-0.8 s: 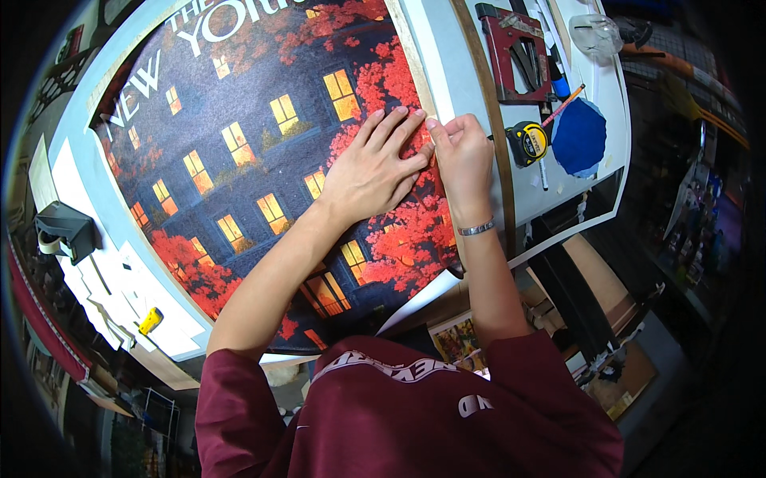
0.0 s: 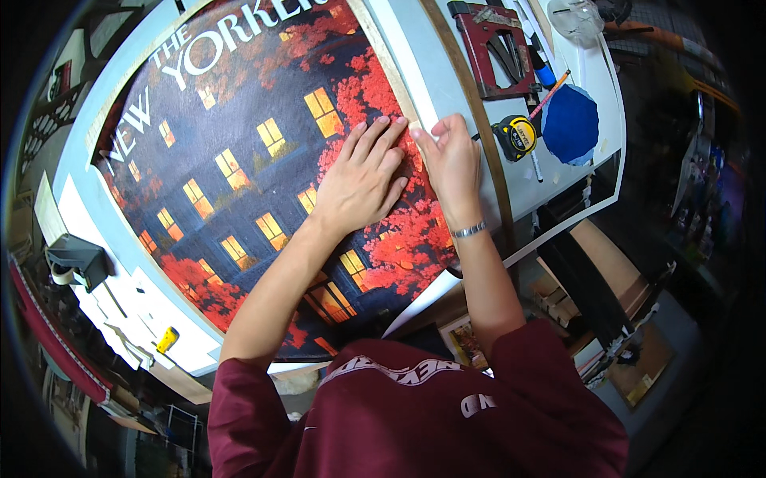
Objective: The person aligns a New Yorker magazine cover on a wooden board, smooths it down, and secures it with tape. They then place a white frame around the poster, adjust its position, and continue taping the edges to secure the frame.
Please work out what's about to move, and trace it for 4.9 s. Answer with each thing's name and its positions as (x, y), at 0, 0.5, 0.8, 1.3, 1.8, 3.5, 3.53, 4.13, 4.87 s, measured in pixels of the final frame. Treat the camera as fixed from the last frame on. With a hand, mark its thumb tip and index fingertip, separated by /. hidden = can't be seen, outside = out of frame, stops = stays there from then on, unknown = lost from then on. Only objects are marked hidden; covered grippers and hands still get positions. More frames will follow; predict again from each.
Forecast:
left hand: (403, 178)/(400, 155) (412, 137)/(418, 123) (415, 138)/(415, 126) (419, 131)/(412, 123) (419, 130)/(413, 122) (394, 182)/(407, 149) (394, 182)/(407, 149) (397, 182)/(408, 148) (254, 242)/(223, 222)
right hand: (419, 136)/(439, 134) (419, 148)/(427, 136) (419, 145)/(425, 143) (422, 145)/(430, 147) (420, 144)/(430, 146) (420, 137)/(437, 139) (421, 136)/(441, 136) (422, 131)/(447, 121) (319, 136)/(337, 149)

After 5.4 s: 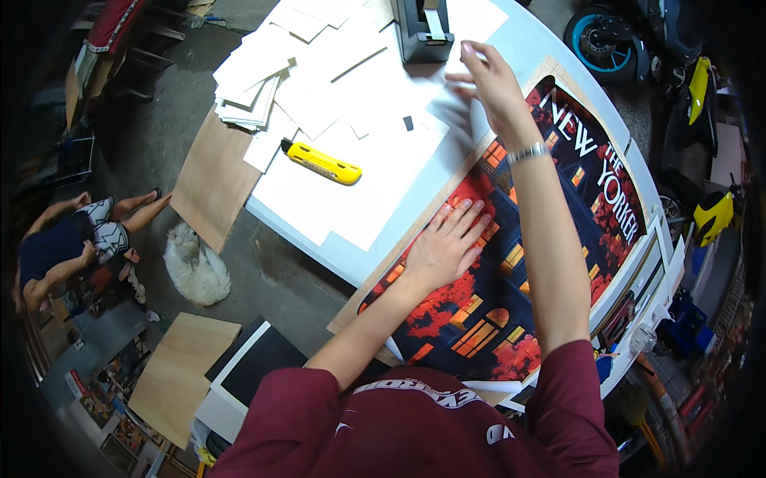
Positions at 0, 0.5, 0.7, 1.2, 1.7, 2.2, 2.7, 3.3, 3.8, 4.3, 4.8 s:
small piece of white tape: hidden (457, 54) (468, 97) (466, 204) (464, 207) (461, 164) (459, 177) stops
left hand: (479, 249)/(487, 216) (477, 251)/(487, 220) (469, 239)/(464, 206) (456, 211)/(459, 205) (465, 221)/(456, 211) (459, 218)/(442, 200) (458, 212)/(449, 203) (447, 187)/(439, 184) (446, 185)/(444, 181) (445, 185)/(448, 172) (443, 185)/(448, 176)
right hand: (463, 45)/(459, 46) (454, 59)/(465, 60) (472, 102)/(469, 92) (492, 215)/(471, 207) (467, 214)/(463, 214) (463, 158)/(476, 146) (458, 165)/(458, 151) (451, 168)/(457, 153) (471, 145)/(485, 143) (468, 183)/(477, 180) (471, 178)/(478, 174)

